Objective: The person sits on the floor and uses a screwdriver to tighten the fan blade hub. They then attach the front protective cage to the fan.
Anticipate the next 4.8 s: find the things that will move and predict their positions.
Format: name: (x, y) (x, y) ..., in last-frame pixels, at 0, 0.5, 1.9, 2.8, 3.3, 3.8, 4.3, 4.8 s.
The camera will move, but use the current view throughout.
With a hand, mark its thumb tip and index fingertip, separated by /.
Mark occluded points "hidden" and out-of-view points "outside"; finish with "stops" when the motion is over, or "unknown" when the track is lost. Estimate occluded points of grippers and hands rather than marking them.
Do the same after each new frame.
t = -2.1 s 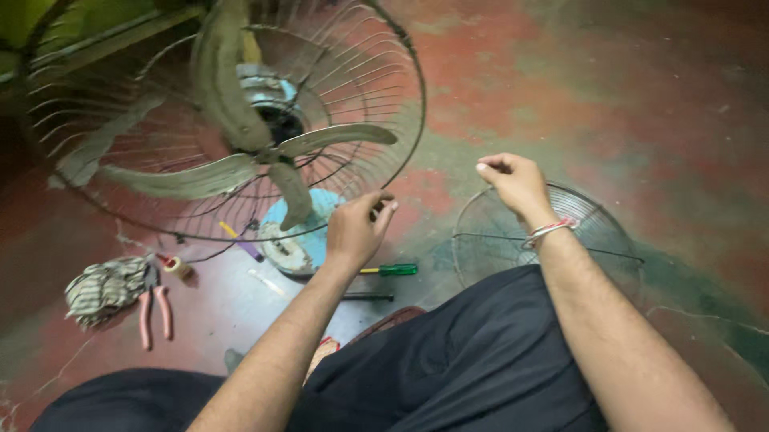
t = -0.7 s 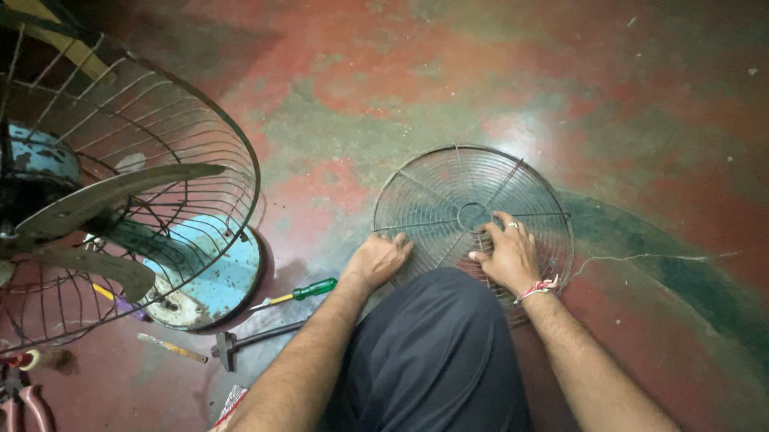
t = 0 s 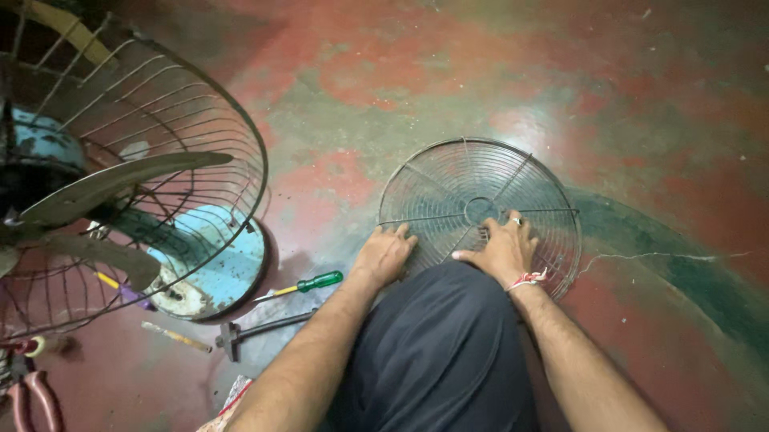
round wire front fan cage: (479, 216) (483, 154) outside outside outside (41, 347) (63, 317) outside
left hand: (402, 274)/(413, 243) (378, 215)/(345, 171) outside outside outside outside outside (91, 388)/outside
right hand: (456, 258)/(485, 225) (451, 220)/(490, 183) (140, 411)/(122, 372) (272, 186)/(279, 149) (245, 222)/(256, 209) (262, 236)/(271, 224) (259, 235)/(270, 219) (179, 327)/(181, 298)

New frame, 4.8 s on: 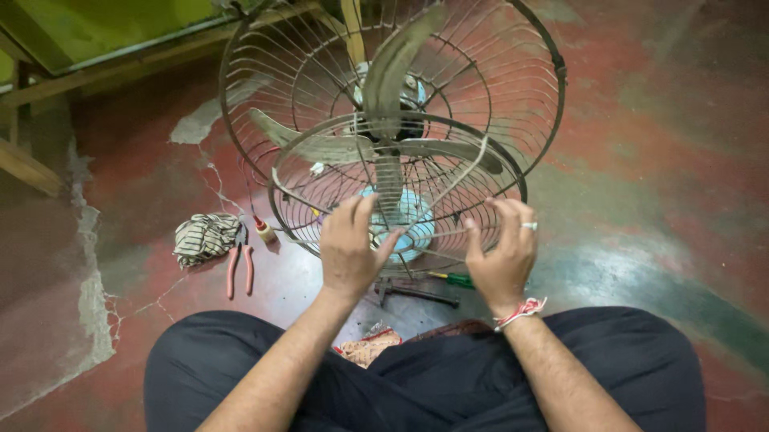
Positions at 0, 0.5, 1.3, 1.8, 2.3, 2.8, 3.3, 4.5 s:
round wire front fan cage: (398, 196) (393, 193) (390, 195) (391, 191) (388, 185) (378, 136) (378, 131) (391, 129)
left hand: (401, 231)/(374, 192) (395, 237)/(392, 209) (392, 228)/(402, 202) (400, 215)/(411, 182) (394, 213)/(410, 171) (390, 177)/(381, 131) (383, 168)/(380, 126) (385, 87)/(357, 44)
right hand: (470, 219)/(489, 200) (435, 228)/(460, 210) (431, 227)/(476, 189) (436, 228)/(477, 186) (439, 216)/(485, 172) (480, 154)/(537, 122) (510, 50)/(551, 1) outside

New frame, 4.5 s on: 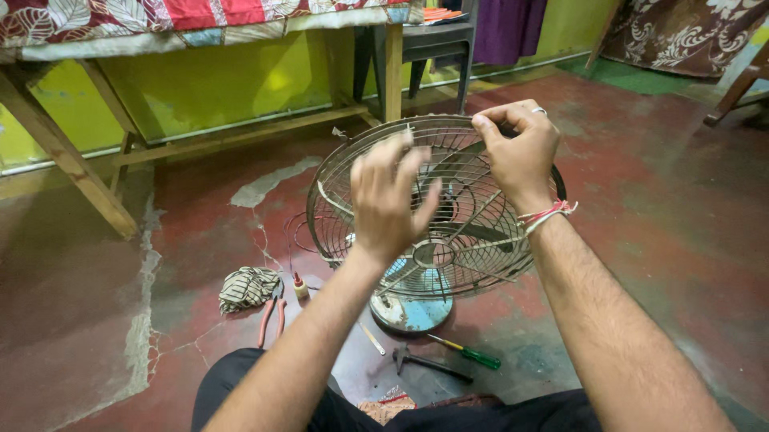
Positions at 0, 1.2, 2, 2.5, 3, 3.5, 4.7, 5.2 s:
left hand: (437, 181)/(422, 154) (450, 129)/(466, 107) stops
right hand: (480, 120)/(484, 118) (558, 134)/(564, 119) (576, 167)/(569, 163) (564, 179)/(568, 163) (564, 174)/(567, 165) (561, 177)/(567, 168) (549, 187)/(571, 168) (555, 181)/(567, 178)

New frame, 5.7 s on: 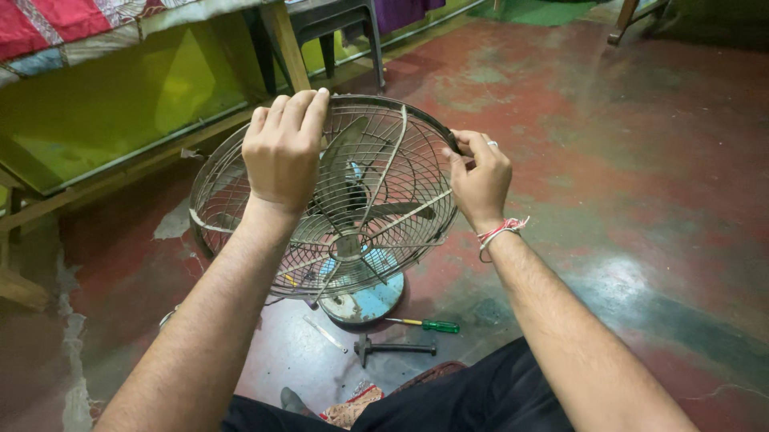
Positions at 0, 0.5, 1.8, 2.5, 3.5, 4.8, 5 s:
left hand: (315, 117)/(320, 87) (313, 116)/(318, 90) (319, 125)/(319, 98) (310, 139)/(284, 110) (303, 136)/(284, 110) (313, 130)/(292, 114) (312, 133)/(293, 117)
right hand: (447, 149)/(451, 136) (442, 147)/(452, 133) (349, 103)/(348, 95) (357, 102)/(361, 100) (300, 117)/(296, 107) (324, 120)/(306, 103) (320, 125)/(301, 106)

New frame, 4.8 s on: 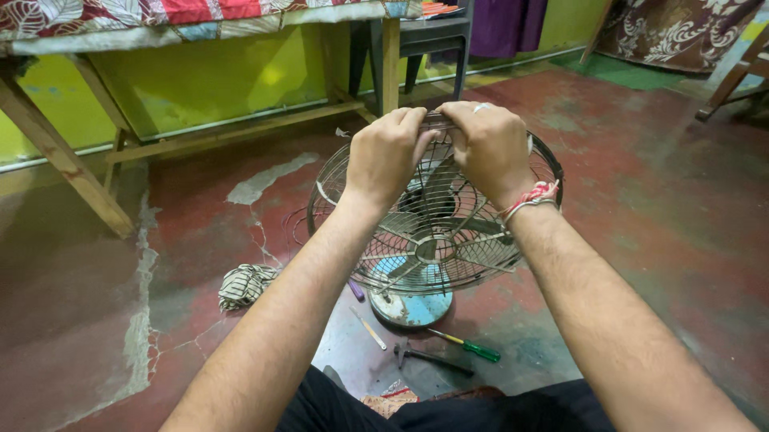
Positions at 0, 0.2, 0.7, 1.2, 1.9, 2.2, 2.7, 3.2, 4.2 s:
left hand: (434, 132)/(421, 113) (433, 135)/(420, 116) (361, 130)/(347, 101) (348, 148)/(340, 119) (348, 140)/(358, 109) (355, 142)/(358, 113) (358, 136)/(349, 122) (361, 143)/(354, 120) (358, 144)/(355, 114)
right hand: (449, 125)/(440, 106) (446, 129)/(437, 108) (453, 125)/(438, 110) (452, 117)/(442, 111) (452, 116)/(440, 111) (453, 114)/(440, 114) (439, 126)/(434, 111) (377, 132)/(389, 120) (386, 142)/(377, 126)

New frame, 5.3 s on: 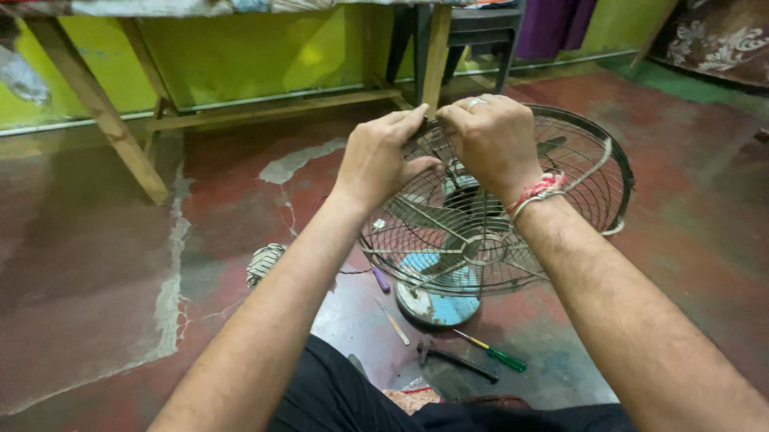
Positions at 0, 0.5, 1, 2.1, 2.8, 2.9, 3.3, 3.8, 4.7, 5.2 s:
round wire front fan cage: (493, 204) (491, 204) (481, 206) (484, 202) (485, 200) (486, 201) (486, 201) (485, 204) (480, 203) (472, 199)
left hand: (435, 160)/(425, 107) (431, 160)/(428, 106) (406, 140)/(418, 110) (406, 129)/(413, 113) (408, 132)/(411, 116) (407, 132)/(410, 116) (407, 132)/(408, 119) (405, 129)/(410, 115) (407, 137)/(405, 124) (403, 136)/(403, 125)
right hand: (446, 122)/(443, 116) (446, 125)/(443, 118) (444, 128)/(440, 120) (446, 124)/(439, 118) (434, 122)/(437, 111) (431, 124)/(438, 113) (431, 117)/(446, 115) (431, 118)/(448, 114) (423, 118)/(440, 113) (424, 119)/(406, 106)

